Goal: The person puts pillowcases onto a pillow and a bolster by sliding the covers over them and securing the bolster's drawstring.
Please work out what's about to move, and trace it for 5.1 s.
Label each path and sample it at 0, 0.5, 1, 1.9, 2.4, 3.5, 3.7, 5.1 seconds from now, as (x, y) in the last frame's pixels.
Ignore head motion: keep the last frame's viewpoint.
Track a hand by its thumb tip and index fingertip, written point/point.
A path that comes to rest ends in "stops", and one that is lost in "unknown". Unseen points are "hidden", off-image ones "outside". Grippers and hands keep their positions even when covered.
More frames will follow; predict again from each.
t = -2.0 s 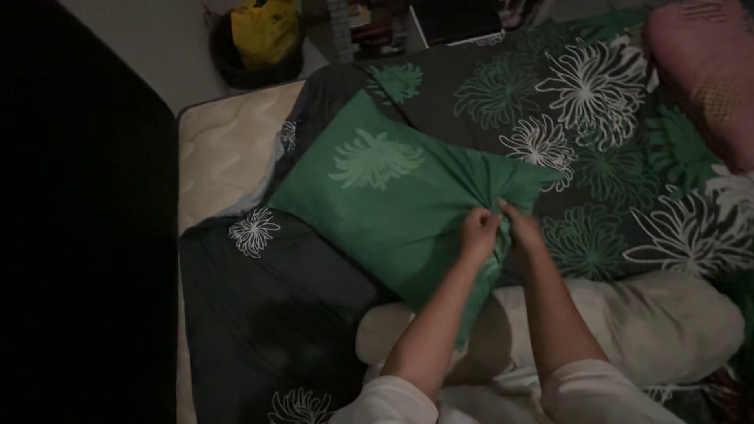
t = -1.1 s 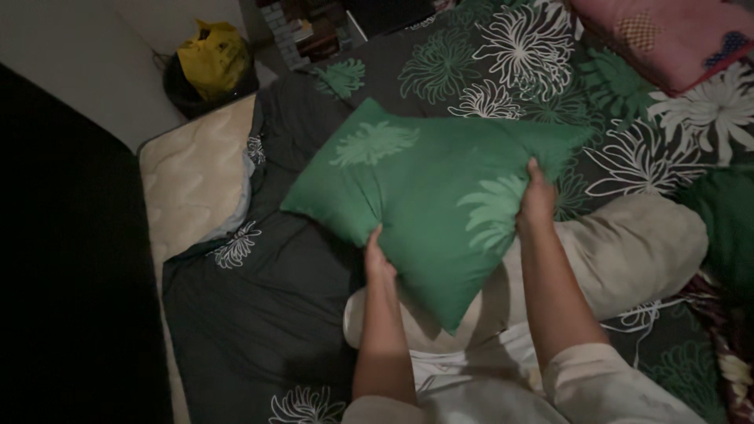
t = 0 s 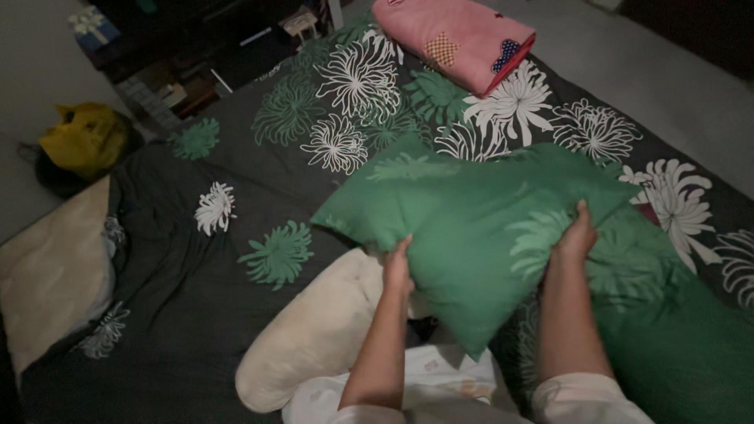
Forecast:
green floral pillowcase: (465, 230) (481, 219) (455, 206) (410, 219) (417, 242) (416, 240) (423, 233) (492, 225)
left hand: (408, 235)/(398, 233) (424, 245)/(411, 240) (420, 256)/(411, 251) (390, 271)/(380, 260) (391, 273)/(386, 275) (376, 275)/(356, 290) (395, 260)/(365, 269) (483, 296)/(477, 286)
right hand: (582, 202)/(578, 198) (571, 190)/(620, 186) (504, 226)/(551, 212) (459, 263)/(480, 243) (494, 230)/(509, 222) (489, 235)/(509, 217) (500, 223)/(522, 204) (619, 262)/(641, 243)

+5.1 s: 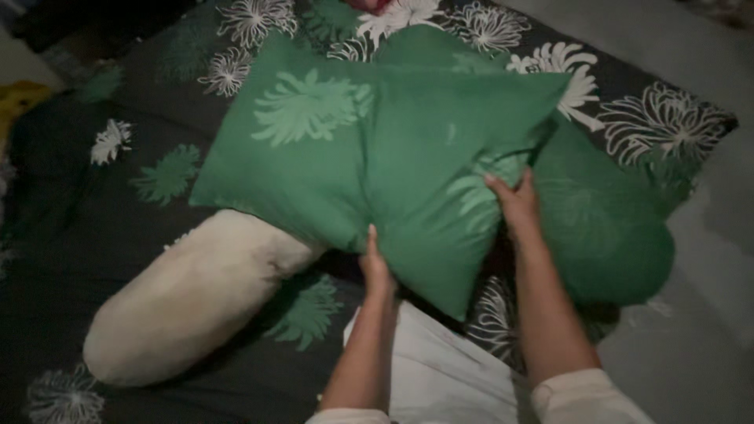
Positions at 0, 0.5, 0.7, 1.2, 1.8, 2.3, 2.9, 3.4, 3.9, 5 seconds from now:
green floral pillowcase: (377, 165) (386, 192) (380, 191) (377, 191) (374, 173) (370, 185) (336, 262) (351, 287) (312, 274) (393, 313)
cream bolster: (206, 294) (206, 294) (206, 294) (206, 294) (206, 294) (206, 294) (206, 294) (206, 294) (206, 294) (318, 213)
left hand: (372, 229)/(378, 225) (364, 255)/(358, 257) (365, 258)/(354, 264) (375, 252)/(365, 254) (378, 239)/(351, 257) (340, 238)/(327, 240) (313, 313)/(302, 312) (367, 347)/(349, 362) (346, 247)/(305, 242) (388, 291)/(389, 294)
right hand: (491, 180)/(514, 161) (461, 228)/(469, 213) (459, 231)/(468, 220) (480, 197)/(499, 188) (463, 139)/(475, 125) (451, 149)/(474, 125) (373, 203)/(381, 194) (393, 246)/(400, 240) (396, 223)/(392, 194) (345, 183)/(339, 172)

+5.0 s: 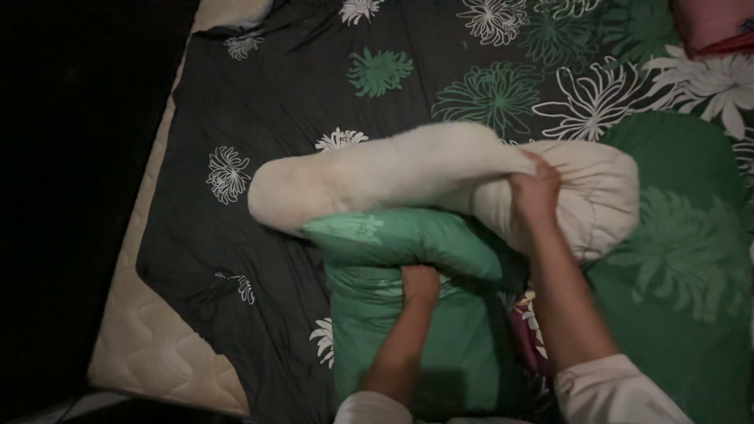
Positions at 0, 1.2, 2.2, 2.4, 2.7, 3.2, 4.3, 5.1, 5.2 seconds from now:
cream bolster: (454, 177) (601, 151) (513, 239) (513, 239) (509, 231) (386, 169) (233, 237) (226, 226) (226, 226)
left hand: (428, 275)/(426, 276) (455, 130)/(455, 117) (421, 269)/(387, 238) (401, 268)/(398, 261) (392, 274)/(388, 270) (317, 260)/(306, 254) (281, 271)/(265, 273) (397, 270)/(384, 255) (402, 270)/(390, 256)
right hand: (511, 172)/(517, 152) outside (532, 233)/(551, 226) (530, 253)/(513, 273) (557, 235)/(566, 232) (453, 183)/(456, 192) (312, 197)/(324, 166) (518, 260)/(536, 257) (529, 266)/(554, 263)

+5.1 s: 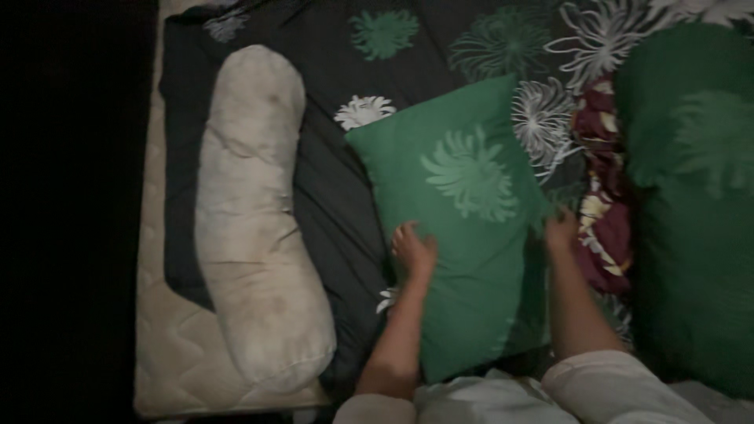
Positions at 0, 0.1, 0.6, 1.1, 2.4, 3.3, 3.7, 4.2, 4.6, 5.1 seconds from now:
green floral pillowcase: (459, 230) (459, 230) (459, 230) (481, 255) (605, 237) (542, 236) (544, 230) (597, 222) (610, 224) (591, 218)
white pillow: hidden hidden hidden hidden hidden hidden hidden (552, 281) (558, 288) (568, 275)
left hand: (429, 237)/(413, 224) (435, 236)/(420, 223) (423, 259)/(374, 267) (380, 301)/(361, 331) (409, 200)/(335, 175) (524, 295)/(490, 223) (489, 259)/(480, 226) (519, 286)/(517, 245) (506, 273)/(517, 246) (545, 280)/(547, 256)
right hand: (545, 203)/(562, 197) (558, 206)/(581, 199) (611, 242)/(689, 230) (549, 253)/(565, 253) (722, 133)/(698, 120) (634, 178)/(628, 174) (587, 258)/(605, 237) (524, 305)/(531, 297) (594, 289)/(609, 285) (592, 283)/(615, 269)

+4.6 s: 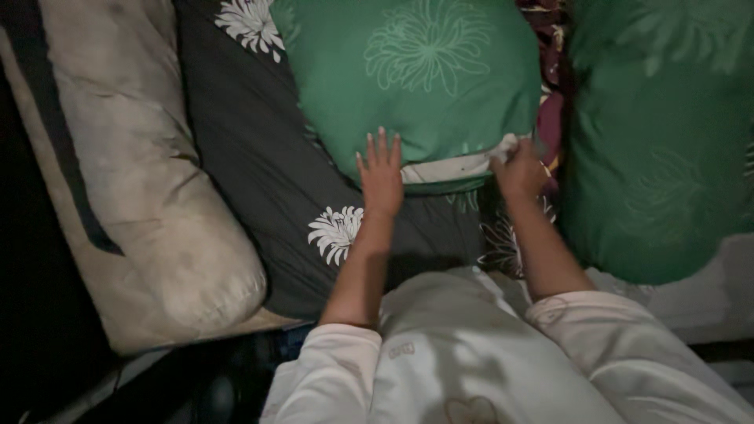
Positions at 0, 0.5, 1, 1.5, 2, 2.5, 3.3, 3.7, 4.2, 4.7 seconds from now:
green floral pillowcase: (412, 77) (405, 74) (400, 93) (398, 91) (380, 84) (380, 81) (382, 68) (381, 46) (373, 44) (387, 33)
white pillow: (454, 167) (467, 150) (481, 143) (471, 125) (454, 128) (455, 129) (469, 80) (479, 40) (482, 36) (495, 40)
left hand: (394, 165)/(395, 132) (427, 163)/(421, 136) (484, 165)/(463, 132) (458, 122)/(447, 116) (434, 99)/(420, 102) (429, 98)/(418, 103) (452, 119)/(435, 89) (469, 155)/(453, 118) (424, 125)/(429, 107) (433, 124)/(436, 106)
right hand: (496, 159)/(513, 150) (505, 153)/(529, 131) (511, 162)/(503, 131) (509, 140)/(501, 115) (509, 127)/(493, 124) (496, 146)/(514, 127) (469, 103)/(472, 122) (519, 28)/(512, 34) (467, 79)/(471, 46) (453, 54)/(471, 52)

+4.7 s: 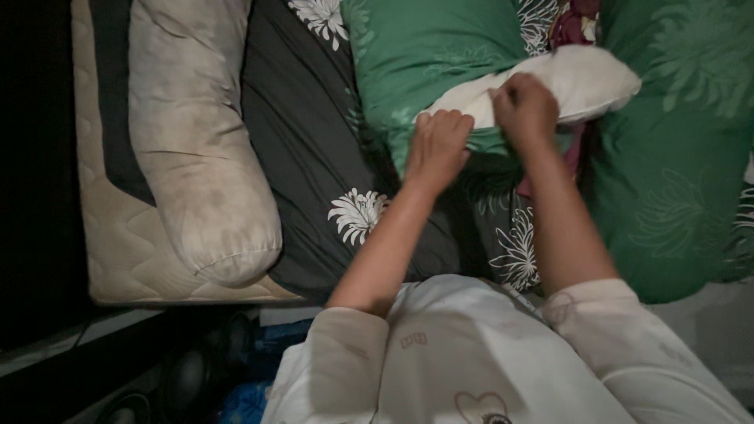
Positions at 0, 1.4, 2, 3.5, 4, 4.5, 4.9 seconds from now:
green floral pillowcase: (436, 59) (435, 112) (426, 77) (375, 73) (375, 79) (372, 75) (363, 60)
white pillow: (530, 88) (459, 231) (461, 201) (512, 93) (505, 107) (499, 104) (520, 79)
left hand: (460, 145)/(468, 129) (390, 184)/(381, 176) (389, 143)/(369, 131) (424, 127)/(426, 144) (405, 132)/(406, 145) (398, 133)/(403, 144) (423, 138)/(386, 129)
right hand: (490, 91)/(507, 93) (492, 179)/(504, 165) (526, 116)/(531, 106) (521, 126)/(515, 127) (557, 137)/(549, 145) (470, 149)/(465, 125) (477, 105)/(476, 86)

